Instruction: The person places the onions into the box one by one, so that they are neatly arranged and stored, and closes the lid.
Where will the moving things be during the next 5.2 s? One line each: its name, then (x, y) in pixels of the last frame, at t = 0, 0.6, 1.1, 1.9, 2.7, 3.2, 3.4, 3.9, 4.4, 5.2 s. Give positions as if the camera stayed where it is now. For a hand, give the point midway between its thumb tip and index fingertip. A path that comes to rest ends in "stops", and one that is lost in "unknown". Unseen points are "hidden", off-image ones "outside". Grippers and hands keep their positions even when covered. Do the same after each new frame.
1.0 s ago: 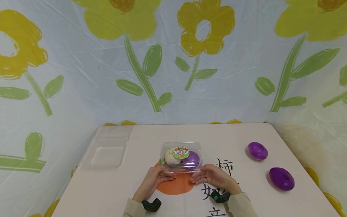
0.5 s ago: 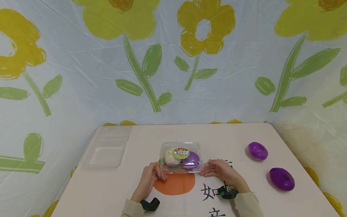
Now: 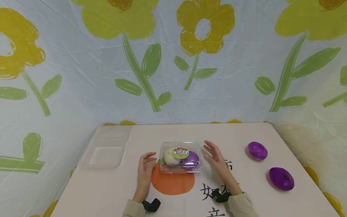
labeled clear box of onions: (180, 157) (181, 157) (181, 156) (181, 146) (180, 132) (181, 127) stops
left hand: (154, 158) (165, 160) (166, 160) (167, 149) (168, 135) (168, 130) (167, 130) (166, 130) (166, 130) (124, 129)
right hand: (207, 149) (197, 158) (198, 156) (196, 145) (195, 132) (195, 128) (196, 128) (196, 128) (197, 127) (187, 118)

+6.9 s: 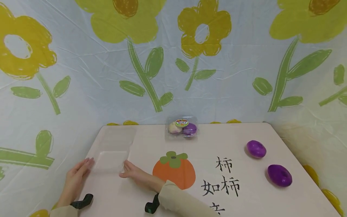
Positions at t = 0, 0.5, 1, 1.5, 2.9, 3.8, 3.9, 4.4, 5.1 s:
open clear clamshell box: (114, 151) (116, 162) (122, 169) (134, 173) (174, 173) (183, 168) stops
left hand: (88, 161) (89, 175) (96, 184) (110, 188) (156, 187) (170, 180) stops
right hand: (122, 168) (126, 184) (136, 194) (154, 197) (204, 184) (209, 181) stops

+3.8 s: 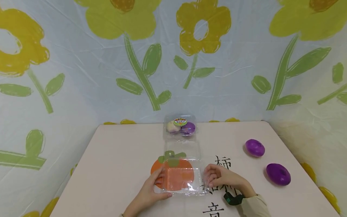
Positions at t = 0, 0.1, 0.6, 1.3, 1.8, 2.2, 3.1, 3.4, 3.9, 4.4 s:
right hand: (209, 181) (208, 180) (208, 180) (208, 180) (209, 174) (228, 163) (285, 160) (281, 165) (277, 168) (276, 165)

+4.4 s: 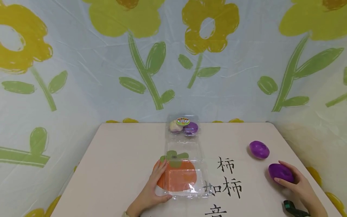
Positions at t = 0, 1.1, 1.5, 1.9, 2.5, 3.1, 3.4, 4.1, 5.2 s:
dark purple onion: (281, 174) (258, 157) (241, 156) (223, 159) (197, 168) (180, 175) (177, 176) (177, 177) (179, 179)
right hand: (280, 169) (255, 154) (237, 153) (219, 157) (194, 168) (177, 174) (174, 174) (174, 177) (195, 162)

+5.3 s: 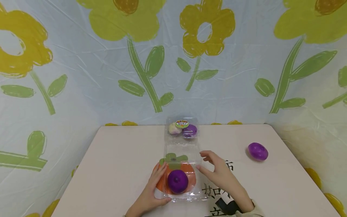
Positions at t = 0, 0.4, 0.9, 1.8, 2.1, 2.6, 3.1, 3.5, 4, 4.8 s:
light purple onion: (258, 151) (258, 151) (258, 151) (258, 150) (258, 151) (258, 151) (258, 147) (257, 143) (253, 138) (236, 142)
right hand: (199, 161) (223, 146) (253, 139) (263, 149) (263, 149) (263, 149) (263, 145) (261, 141) (256, 137) (238, 141)

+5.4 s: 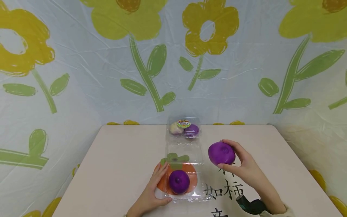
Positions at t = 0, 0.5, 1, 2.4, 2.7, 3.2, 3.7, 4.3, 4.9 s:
light purple onion: (222, 154) (211, 171) (205, 181) (198, 186) stops
left hand: (171, 184) (171, 184) (171, 184) (171, 184) (171, 184) (171, 184) (171, 184) (168, 171) (166, 167)
right hand: (221, 154) (209, 170) (202, 181) (196, 178) (204, 168) (210, 164) (206, 168) stops

